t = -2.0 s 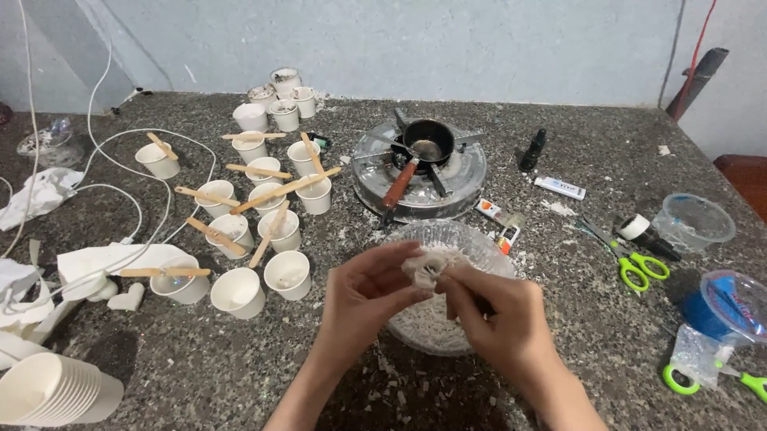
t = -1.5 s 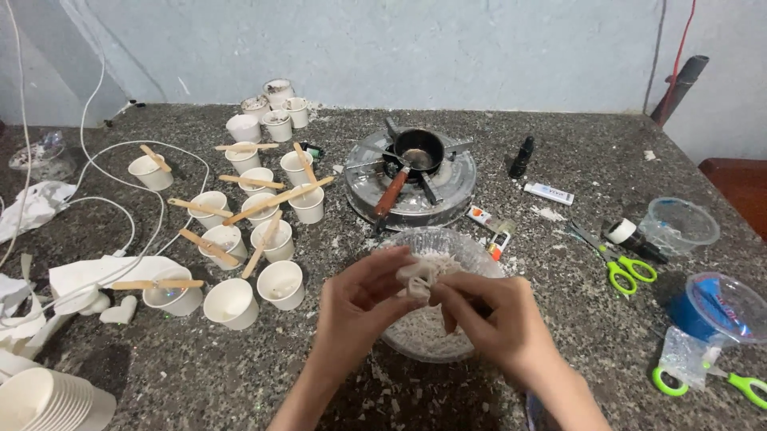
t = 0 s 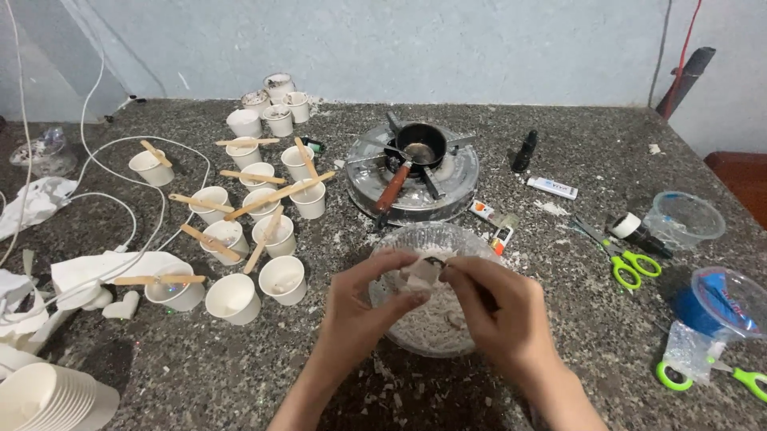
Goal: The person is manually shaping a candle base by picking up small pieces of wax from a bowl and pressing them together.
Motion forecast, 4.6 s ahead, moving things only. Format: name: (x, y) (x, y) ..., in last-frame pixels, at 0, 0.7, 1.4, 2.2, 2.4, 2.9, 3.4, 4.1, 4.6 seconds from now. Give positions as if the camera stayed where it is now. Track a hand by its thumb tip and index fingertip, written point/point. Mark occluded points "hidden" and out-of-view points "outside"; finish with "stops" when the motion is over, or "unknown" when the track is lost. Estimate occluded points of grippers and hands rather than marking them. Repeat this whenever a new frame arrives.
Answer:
right hand: (449, 279)/(438, 267) (442, 280)/(426, 268) (435, 289)/(418, 281) (438, 289)/(425, 284) (446, 285)/(434, 270) (450, 279)/(438, 270) (445, 281)/(437, 270) (438, 290)/(425, 280) (453, 279)/(443, 273)

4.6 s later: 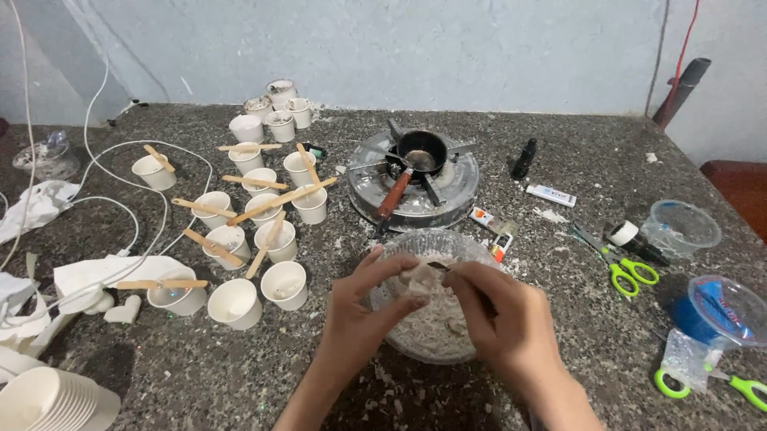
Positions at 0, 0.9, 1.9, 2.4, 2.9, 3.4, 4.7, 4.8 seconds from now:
small white wax piece: (425, 280) (423, 278) (407, 270) (422, 292) stops
small metal blade: (440, 266) (431, 273) (435, 291) (437, 301) (435, 303) (431, 308) stops
left hand: (425, 298)/(420, 262) (425, 296)/(419, 257) (411, 285)/(406, 254) (426, 309)/(426, 266) (429, 316)/(428, 273) (424, 317)/(428, 278) (422, 322)/(427, 280) (423, 317)/(424, 275)
right hand: (454, 283)/(444, 278) (441, 289)/(431, 287) (443, 293)/(434, 286) (444, 300)/(425, 304) (442, 304)/(422, 309) (439, 316)/(422, 321) (439, 314)/(427, 328) (437, 309)/(418, 308)

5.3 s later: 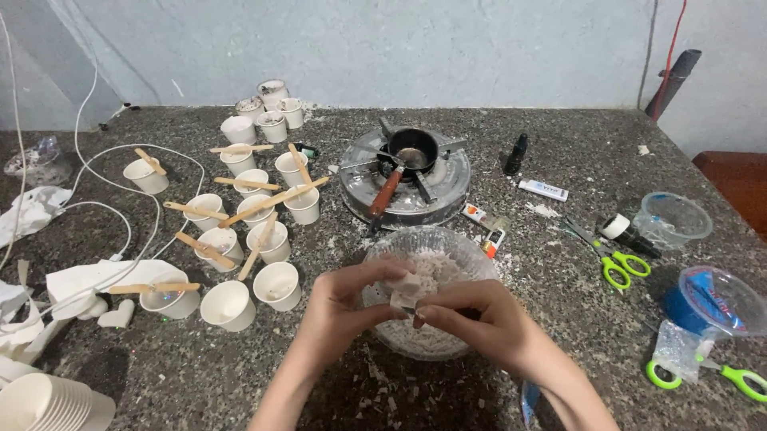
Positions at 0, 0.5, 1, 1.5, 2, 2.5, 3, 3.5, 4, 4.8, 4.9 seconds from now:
small white wax piece: (407, 293) (407, 293) (407, 296) (406, 284) (404, 282) (407, 281) (405, 286) (405, 285) (408, 287) (395, 268) (397, 269)
small metal blade: (411, 311) (413, 310) (413, 304) (424, 276) (416, 279) (422, 278) (414, 288) (412, 284) (422, 275) stops
left hand: (405, 315)/(406, 274) (407, 313)/(409, 275) (408, 319)/(411, 277) (404, 302)/(404, 260) (410, 303)/(411, 259) (407, 306)/(411, 265) (406, 308)/(407, 268) (408, 310)/(407, 267) (408, 311)/(410, 268) (398, 291)/(391, 246) (399, 292)/(391, 246)
right hand: (422, 316)/(423, 337) (424, 318)/(425, 338) (425, 307)/(416, 318) (439, 281)/(428, 291) (426, 291)/(423, 293) (436, 288)/(432, 300) (424, 296)/(421, 307) (426, 295)/(421, 295) (437, 290)/(430, 281) (443, 279)/(438, 272) (438, 286)/(429, 264)

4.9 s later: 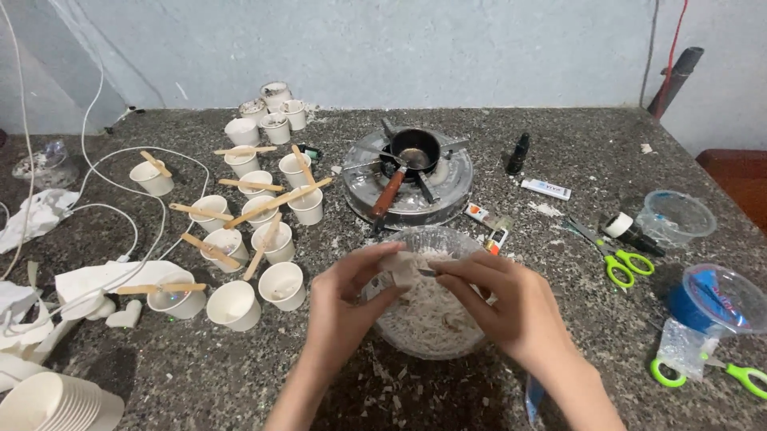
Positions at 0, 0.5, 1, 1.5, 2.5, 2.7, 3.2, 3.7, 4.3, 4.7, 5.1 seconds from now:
small white wax piece: (403, 269) (409, 286) (410, 287) (412, 289) (410, 283) (406, 282) (407, 279) stops
small metal blade: (428, 273) (418, 299) (420, 292) (420, 295) (427, 273) (422, 279) (422, 276) (427, 271) (422, 275) (430, 268) (427, 277)
left hand: (405, 292)/(396, 247) (409, 305)/(412, 268) (415, 312)/(412, 268) (415, 312)/(415, 268) (408, 303)/(414, 272) (409, 301)/(410, 262) (410, 300)/(413, 262) (412, 299)/(417, 269) (412, 294)/(415, 258) stops
right hand: (443, 286)/(434, 264) (430, 305)/(424, 303) (428, 298)/(424, 289) (429, 301)/(424, 295) (443, 286)/(432, 273) (433, 292)/(424, 279) (437, 289)/(426, 279) (446, 285)/(432, 273) (432, 289)/(422, 283) (444, 282)/(431, 276) (431, 290)/(422, 276)

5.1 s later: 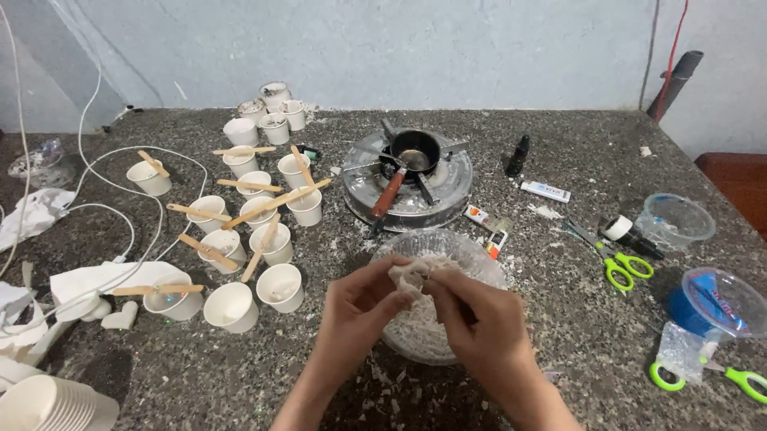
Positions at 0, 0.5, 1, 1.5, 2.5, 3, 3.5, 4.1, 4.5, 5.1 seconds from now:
small metal blade: (425, 280) (428, 282) (430, 284) (435, 274) (441, 258) (435, 271) (424, 282) (430, 272) (418, 282) (429, 275)
left hand: (416, 295)/(416, 261) (419, 290)/(418, 256) (416, 295)/(406, 263) (409, 290)/(394, 253) (411, 283)/(409, 255) (420, 296)/(417, 264) (416, 296)/(410, 259) (413, 294)/(413, 260) (414, 292)/(409, 258) (410, 292)/(398, 253)
right hand: (430, 293)/(421, 278) (426, 295)/(414, 295) (436, 286)/(433, 281) (452, 276)/(449, 273) (454, 275)/(448, 263) (450, 289)/(445, 275) (428, 294)/(421, 291) (443, 284)/(438, 282) (425, 298)/(416, 290) (446, 277)/(441, 276)

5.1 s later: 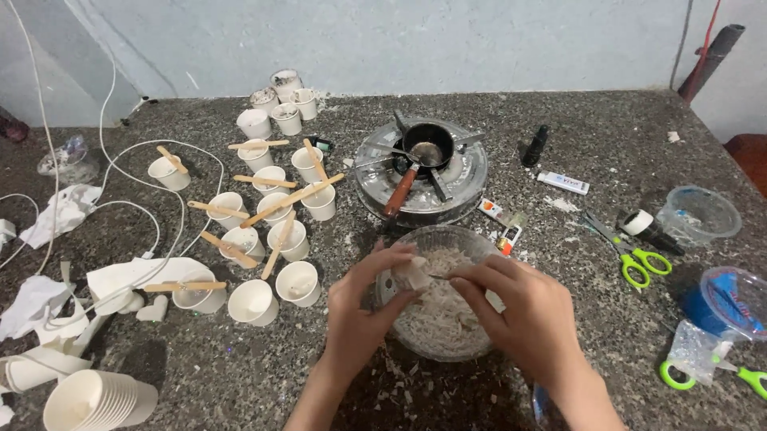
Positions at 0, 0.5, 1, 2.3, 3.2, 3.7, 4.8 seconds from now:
small white wax piece: (411, 273) (396, 266) (410, 280) (419, 291) (412, 285) (423, 295) (419, 288)
small metal blade: (440, 278) (437, 270) (437, 280) (430, 285) (428, 290) (436, 283) (430, 289)
left hand: (421, 294)/(409, 258) (409, 290)/(402, 246) (414, 293)/(420, 270) (425, 311)/(424, 277) (420, 300)/(414, 270) (428, 313)/(419, 274) (432, 308)/(425, 274)
right hand: (456, 281)/(451, 278) (456, 279)/(449, 274) (452, 292)/(444, 281) (446, 296)/(437, 291) (437, 301)/(427, 291) (449, 293)/(445, 287) (440, 300)/(426, 292)

